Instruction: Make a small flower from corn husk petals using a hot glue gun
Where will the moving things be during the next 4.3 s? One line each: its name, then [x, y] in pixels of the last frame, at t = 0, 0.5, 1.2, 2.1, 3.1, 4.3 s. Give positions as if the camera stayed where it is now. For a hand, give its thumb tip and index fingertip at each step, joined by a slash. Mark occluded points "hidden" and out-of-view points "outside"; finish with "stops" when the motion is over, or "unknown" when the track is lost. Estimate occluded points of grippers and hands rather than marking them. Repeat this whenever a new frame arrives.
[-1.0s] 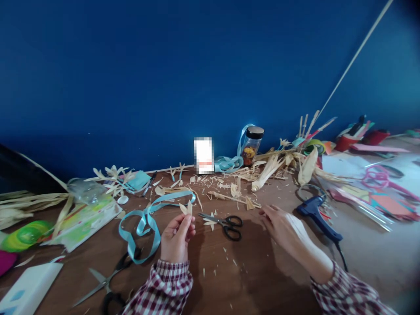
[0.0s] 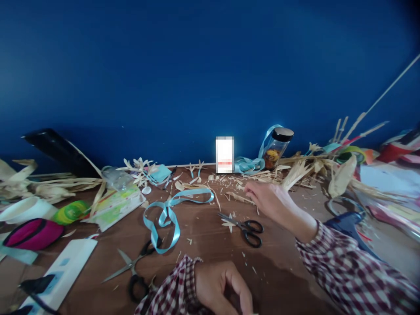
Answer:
small corn husk flower: hidden hidden [217, 213] [222, 217] [223, 217] [228, 219]
left hand: outside outside [221, 220]/[217, 222] [225, 223]/[225, 223] [226, 224]/[226, 227] [230, 226]/[229, 229]
right hand: [250, 191]/[249, 194] [231, 199]/[229, 201] [237, 211]/[234, 211] [228, 224]/[229, 225] [230, 229]/[227, 229] [231, 222]/[230, 228]

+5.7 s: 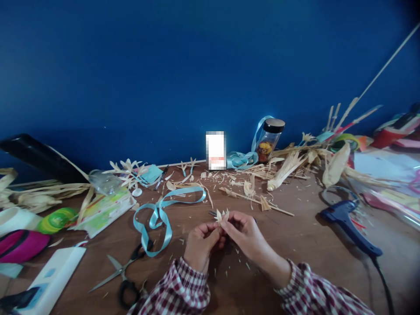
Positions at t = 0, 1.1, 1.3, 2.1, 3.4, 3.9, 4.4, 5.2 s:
right hand: [220, 221]/[221, 228] [225, 214]/[223, 224] [223, 217]/[222, 226] [223, 218]/[223, 223] [225, 223]/[223, 225] [225, 221]/[225, 228] [223, 222]/[223, 227] [250, 207]/[251, 212]

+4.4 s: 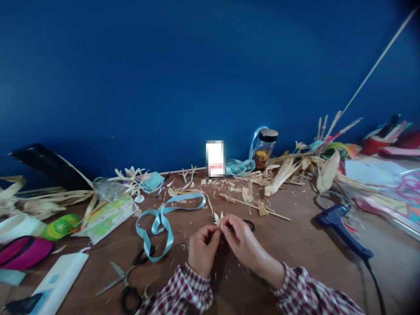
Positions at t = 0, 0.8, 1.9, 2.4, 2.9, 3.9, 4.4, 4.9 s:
blue hot glue gun: [337, 220] [337, 220] [337, 220] [341, 219] [366, 214] [248, 229] stops
right hand: [223, 226]/[223, 231] [248, 211]/[249, 216] [275, 225]/[271, 225] [350, 237]/[361, 234] [377, 235]/[379, 229] [260, 241]/[254, 242] [258, 240]/[253, 243] [260, 245]/[253, 244]

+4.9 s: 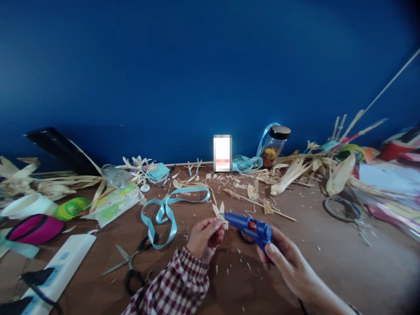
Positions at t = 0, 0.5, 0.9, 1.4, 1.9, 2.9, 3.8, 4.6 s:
blue hot glue gun: [253, 228] [252, 231] [251, 234] [253, 232] [255, 232] [353, 225] [348, 227] [348, 227]
right hand: [267, 242]/[258, 241] [267, 247]/[260, 241] [267, 249]/[259, 245] [268, 247]/[260, 242] [269, 247]/[261, 245] [368, 246]/[368, 236] [249, 206]/[250, 209] [235, 210]/[233, 209]

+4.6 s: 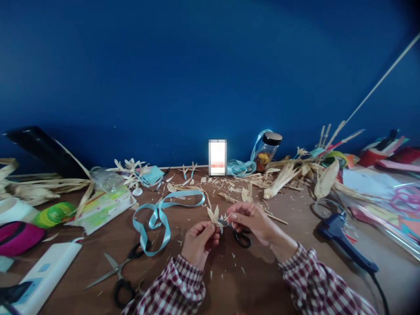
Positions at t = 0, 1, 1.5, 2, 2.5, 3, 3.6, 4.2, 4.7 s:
small corn husk flower: [214, 216] [220, 223] [218, 220] [213, 217] [215, 219] [219, 222] stops
left hand: [218, 223]/[215, 226] [224, 230]/[222, 231] [223, 228]/[218, 228] [219, 224]/[214, 226] [221, 225]/[216, 228] [224, 230]/[221, 230] [228, 234]/[223, 234] [226, 233]/[224, 236] [226, 231]/[223, 235]
right hand: [230, 214]/[228, 213] [226, 222]/[227, 228] [224, 225]/[225, 228] [226, 218]/[222, 218] [224, 221]/[223, 223] [228, 221]/[225, 225] [229, 221]/[226, 228] [229, 223]/[226, 231] [228, 216]/[226, 217]

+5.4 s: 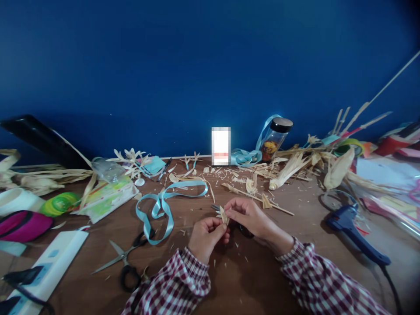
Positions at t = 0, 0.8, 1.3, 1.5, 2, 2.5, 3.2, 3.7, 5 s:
small corn husk flower: [224, 216] [224, 213] [226, 213] [226, 212] [227, 213] [223, 208] [209, 200] [209, 202] [223, 212]
left hand: [230, 223]/[227, 226] [230, 221]/[227, 225] [229, 221]/[227, 223] [228, 219]/[226, 224] [228, 220]/[227, 226] [224, 217]/[222, 220] [214, 211]/[212, 208] [215, 211]/[213, 209] [227, 220]/[224, 221]
right hand: [226, 212]/[226, 212] [226, 210]/[226, 210] [227, 207]/[228, 207] [229, 206]/[228, 208] [228, 214]/[228, 207] [239, 199]/[238, 199] [282, 218]/[276, 217] [282, 219]/[275, 218] [228, 202]/[231, 203]

